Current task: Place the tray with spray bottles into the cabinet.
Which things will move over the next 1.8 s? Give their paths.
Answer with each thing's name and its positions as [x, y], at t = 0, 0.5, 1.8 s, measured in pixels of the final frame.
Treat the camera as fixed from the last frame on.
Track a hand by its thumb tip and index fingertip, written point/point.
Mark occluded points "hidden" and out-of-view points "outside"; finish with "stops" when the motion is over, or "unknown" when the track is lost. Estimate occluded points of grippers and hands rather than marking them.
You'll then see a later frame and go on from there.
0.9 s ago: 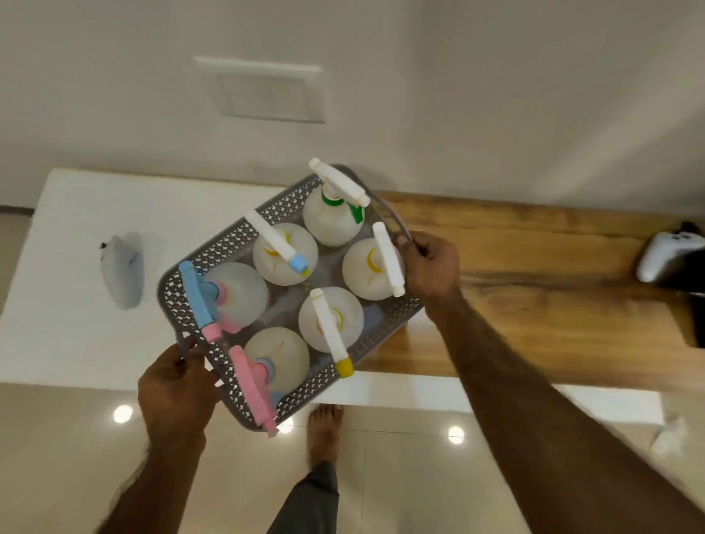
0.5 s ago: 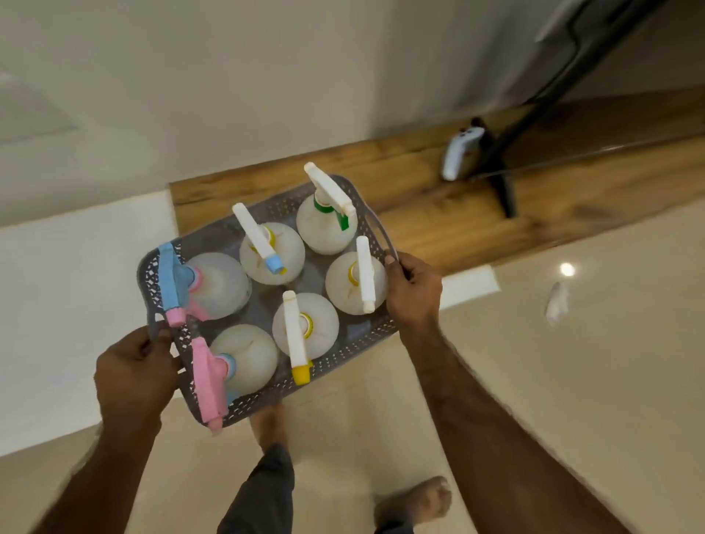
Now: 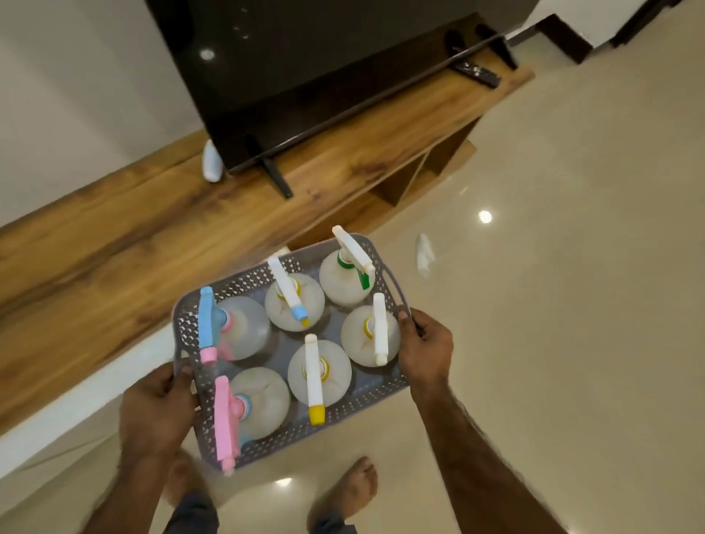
gray plastic tray with spray bottles: [294, 347] [405, 314] [339, 221]
left hand: [192, 365]/[205, 385] [327, 322]/[336, 333] [337, 353]/[344, 357]
right hand: [407, 313]/[394, 322] [478, 288]/[472, 284] [381, 194]/[378, 198]

